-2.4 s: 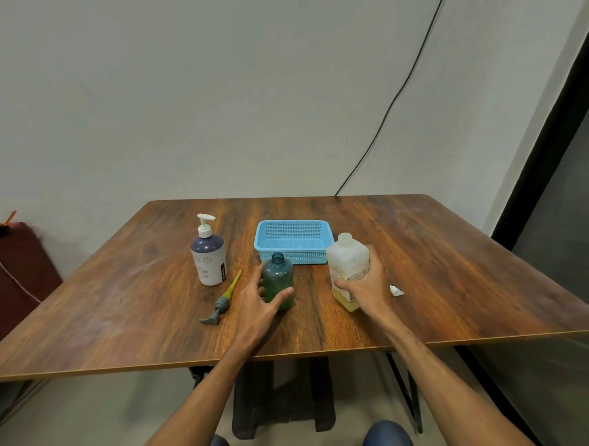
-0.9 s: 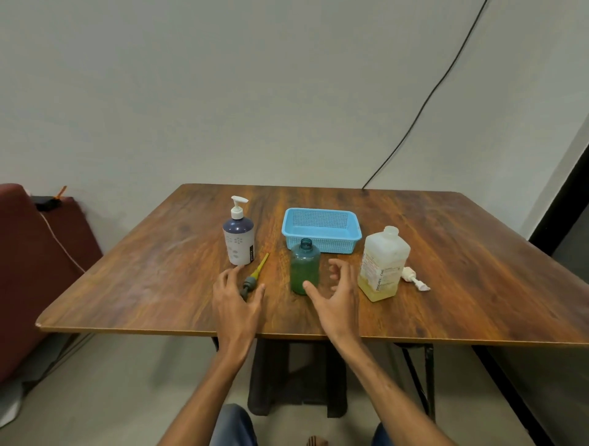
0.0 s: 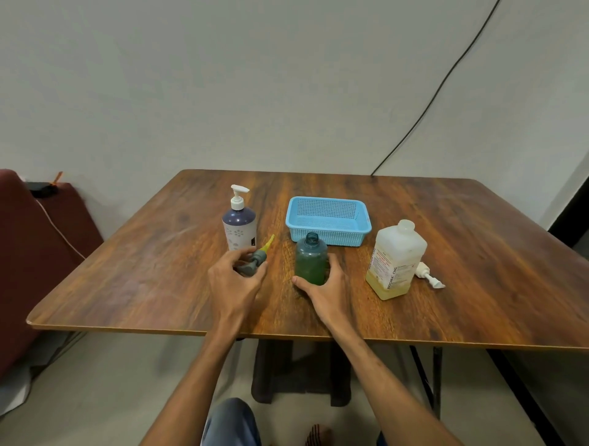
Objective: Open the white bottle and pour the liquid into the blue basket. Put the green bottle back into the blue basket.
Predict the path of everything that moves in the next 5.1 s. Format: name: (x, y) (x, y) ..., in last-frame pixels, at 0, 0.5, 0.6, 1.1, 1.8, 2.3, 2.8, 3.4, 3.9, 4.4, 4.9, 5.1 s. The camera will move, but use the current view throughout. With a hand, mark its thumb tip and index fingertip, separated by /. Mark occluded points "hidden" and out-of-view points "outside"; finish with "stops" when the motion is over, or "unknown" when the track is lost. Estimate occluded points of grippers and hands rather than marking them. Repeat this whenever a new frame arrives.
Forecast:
green pump with yellow tube: (258, 258) (271, 214) (275, 208) (295, 173) (309, 211) (312, 229) stops
left hand: (267, 265)/(256, 249) (285, 213)/(276, 214) (290, 208)/(284, 210) (306, 174)/(297, 178) (320, 212)/(308, 217) (324, 233)/(310, 240) (327, 238)/(303, 217) (323, 239)/(309, 223) (319, 236)/(310, 221) (320, 236)/(308, 223) (319, 236)/(311, 226) (313, 237)/(315, 224)

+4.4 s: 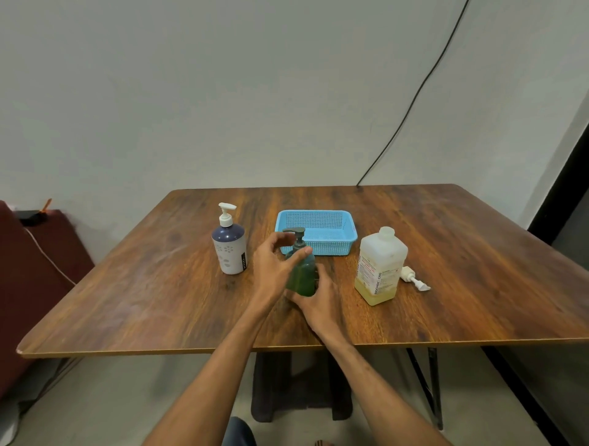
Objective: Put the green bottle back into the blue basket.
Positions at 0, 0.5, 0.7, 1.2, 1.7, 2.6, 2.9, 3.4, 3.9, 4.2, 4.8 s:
green bottle: (303, 274) (303, 274) (303, 272) (301, 274) (301, 274) (299, 270) (297, 272) (292, 218) (299, 208) (302, 216) (296, 218)
green pump with yellow tube: (299, 242) (301, 240) (302, 240) (300, 242) (300, 242) (300, 241) (298, 241) (291, 189) (299, 183) (303, 196) (295, 200)
left hand: (306, 247)/(294, 235) (306, 246)/(297, 237) (300, 248)/(301, 236) (301, 253)/(297, 237) (306, 249)/(300, 237) (317, 274)/(296, 241) (310, 283)/(288, 252) (306, 228)/(285, 206) (310, 216)/(291, 200) (311, 228)/(294, 213) (305, 233)/(287, 217)
right hand: (283, 288)/(306, 262) (284, 288)/(307, 261) (285, 289)/(306, 261) (284, 290)/(304, 261) (284, 289)/(305, 260) (289, 288)/(304, 263) (294, 302)/(307, 264) (312, 282)/(312, 258) (311, 275)/(310, 255) stops

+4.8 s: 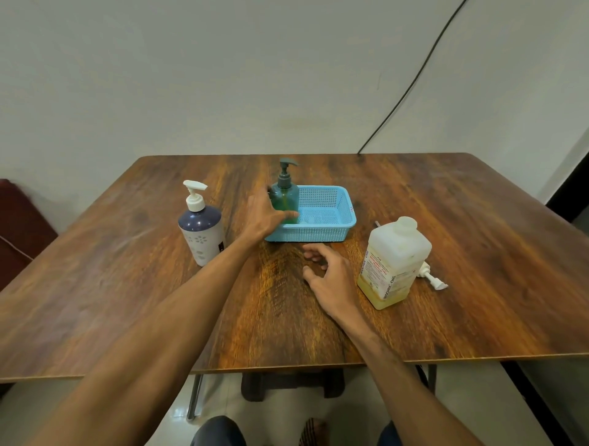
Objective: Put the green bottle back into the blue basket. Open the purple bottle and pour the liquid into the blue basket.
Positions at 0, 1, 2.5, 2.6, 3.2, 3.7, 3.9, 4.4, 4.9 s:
purple bottle with white label: (202, 235) (202, 235) (280, 261) (282, 259) (282, 267) stops
white pump with clear tube: (195, 200) (195, 200) (277, 225) (280, 225) (278, 228) (268, 213) (251, 201) (164, 197) (209, 283)
left hand: (296, 216)/(275, 196) (270, 230)/(255, 209) (300, 275)/(263, 239) (301, 278)/(267, 240) (282, 238)/(275, 222) (282, 219)/(267, 209) (266, 206)/(253, 196) (178, 197)/(160, 186) (221, 280)/(219, 276)
right hand: (304, 268)/(303, 247) (305, 269)/(303, 250) (282, 288)/(296, 241) (273, 295)/(293, 240) (268, 291)/(289, 240) stops

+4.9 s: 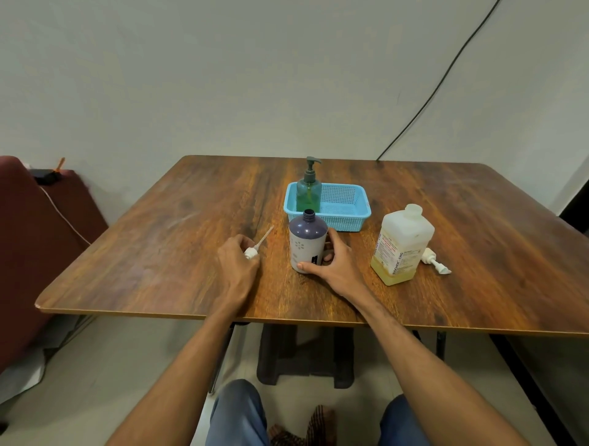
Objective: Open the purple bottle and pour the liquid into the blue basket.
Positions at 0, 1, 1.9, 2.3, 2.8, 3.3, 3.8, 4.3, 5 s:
white translucent refill bottle: (402, 246) (402, 246) (403, 242) (382, 225) (357, 217) (357, 218) (359, 211) (359, 208) (357, 206)
left hand: (257, 253)/(257, 248) (311, 251)/(296, 228) (379, 257)/(363, 228) (328, 240)/(318, 224) (328, 253)/(294, 214) (324, 248)/(300, 213) stops
right hand: (297, 263)/(318, 224) (350, 255)/(365, 239) (378, 253)/(417, 229) (360, 243)/(391, 216) (349, 243)/(368, 207) (361, 244)/(366, 207) (373, 230)/(368, 194) (377, 226)/(370, 191) (377, 225)/(368, 189)

